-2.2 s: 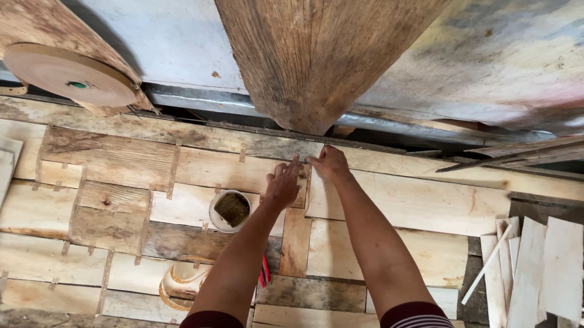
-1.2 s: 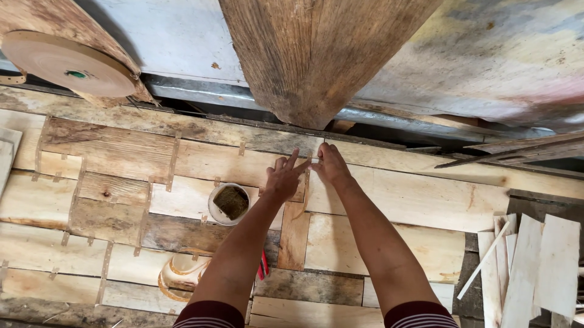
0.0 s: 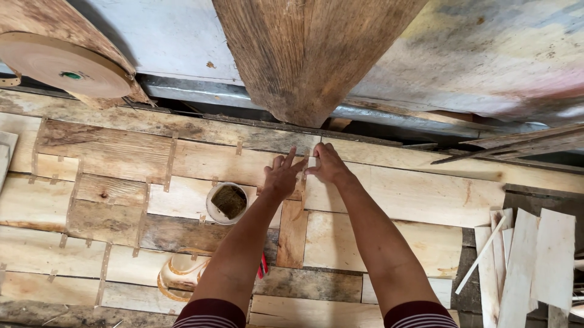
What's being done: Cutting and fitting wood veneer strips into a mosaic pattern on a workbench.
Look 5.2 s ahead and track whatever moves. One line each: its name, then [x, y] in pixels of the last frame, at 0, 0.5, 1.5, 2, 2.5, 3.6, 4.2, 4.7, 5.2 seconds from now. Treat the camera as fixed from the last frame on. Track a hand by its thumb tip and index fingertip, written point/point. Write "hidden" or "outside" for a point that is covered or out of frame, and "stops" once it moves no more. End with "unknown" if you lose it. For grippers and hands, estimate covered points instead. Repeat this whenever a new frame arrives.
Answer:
short strip of brown paper tape: [304, 173] [305, 174] [306, 172] [307, 170] [305, 170] [303, 176] [304, 181] [305, 200] [283, 217]
left hand: [290, 180]/[307, 160] [297, 182]/[298, 153] [293, 182]/[298, 164] [291, 181]/[298, 164] [297, 180]/[296, 162] [305, 189]/[299, 189] [313, 198]/[310, 204] [319, 215]/[316, 219] [280, 230]/[281, 227]
right hand: [306, 174]/[316, 154] [305, 175]/[318, 156] [303, 162]/[320, 159] [307, 152]/[319, 158] [310, 165]/[315, 157] [305, 170]/[313, 161] [300, 179]/[312, 164] [300, 184]/[312, 167] [307, 187]/[308, 179]

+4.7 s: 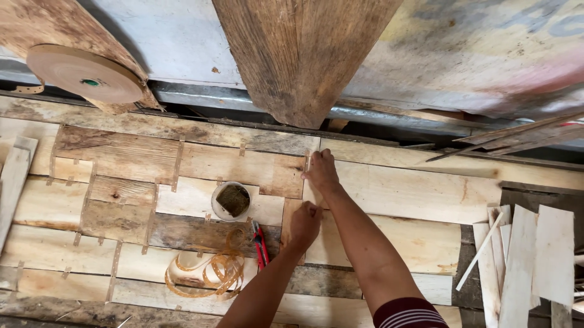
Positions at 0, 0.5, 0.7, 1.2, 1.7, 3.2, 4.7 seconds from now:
small white bowl with sponge: [232, 200] [232, 200] [232, 200] [232, 200] [232, 200] [252, 197] [393, 224]
short strip of brown paper tape: [307, 193] [286, 210] [278, 212] [272, 218] [257, 203] [266, 194] [374, 219]
left hand: [321, 208]/[317, 212] [283, 223]/[284, 220] [276, 223]/[278, 220] [265, 232]/[269, 232] [249, 209]/[248, 206] [258, 204]/[251, 192] [369, 229]/[365, 216]
right hand: [302, 179]/[313, 162] [309, 180]/[309, 173] [302, 199]/[302, 193] [276, 214]/[277, 215] [264, 204]/[276, 187] [265, 195]/[279, 190] [376, 211]/[385, 216]

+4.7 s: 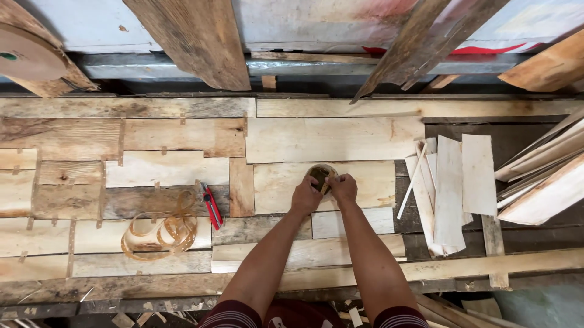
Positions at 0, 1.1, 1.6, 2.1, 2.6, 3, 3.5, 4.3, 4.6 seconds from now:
small white bowl with sponge: [320, 177] [305, 188] stops
short strip of brown paper tape: [325, 185] [318, 188] [310, 185] [279, 166] [270, 161] [270, 161] [271, 157] [272, 147] [271, 147]
left hand: [320, 194]/[315, 183] [309, 205]/[305, 198] [303, 202]/[303, 201] [266, 170]/[261, 162] [263, 145]/[262, 128] [263, 146]/[262, 128] [259, 152]/[267, 131] stops
right hand: [326, 178]/[336, 182] [337, 173]/[337, 170] [320, 166]/[324, 166] [289, 151]/[292, 150] [275, 142]/[277, 140] [273, 142]/[276, 141] [276, 135]/[277, 135] [272, 124]/[273, 123] [272, 125]/[274, 124]

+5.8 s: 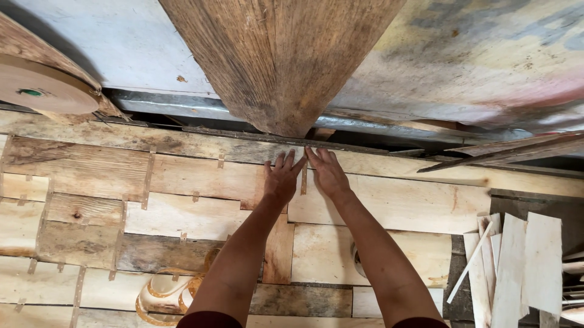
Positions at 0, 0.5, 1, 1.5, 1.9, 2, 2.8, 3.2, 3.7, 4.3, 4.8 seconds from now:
left hand: [290, 178]/[304, 155] [291, 177]/[304, 156] [288, 177]/[304, 156] [290, 175]/[301, 155] [289, 178]/[304, 158] [289, 179]/[305, 159] [292, 177]/[304, 155] [288, 179]/[306, 162] [288, 176]/[304, 168] [287, 178]/[295, 159] [287, 176]/[294, 158]
right hand: [319, 168]/[307, 146] [319, 166]/[308, 146] [320, 167]/[311, 145] [317, 166]/[304, 147] [320, 167]/[303, 147] [320, 166]/[303, 147] [319, 165]/[302, 147] [321, 167]/[308, 143] [315, 167]/[306, 150] [306, 152]/[316, 153] [302, 149]/[316, 152]

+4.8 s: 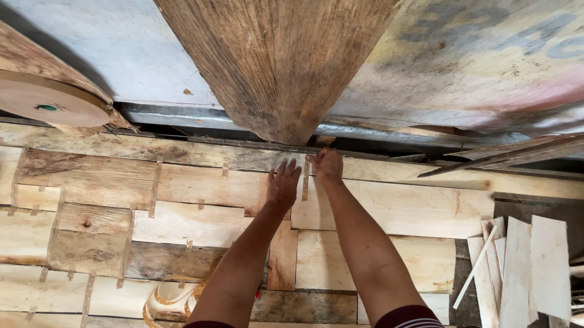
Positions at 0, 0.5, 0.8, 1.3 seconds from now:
left hand: [291, 185]/[298, 167] [292, 180]/[300, 163] [292, 178]/[299, 162] [299, 183]/[292, 178]
right hand: [305, 158]/[319, 161] [306, 171]/[319, 162] [304, 177]/[317, 159] [303, 177]/[315, 153]

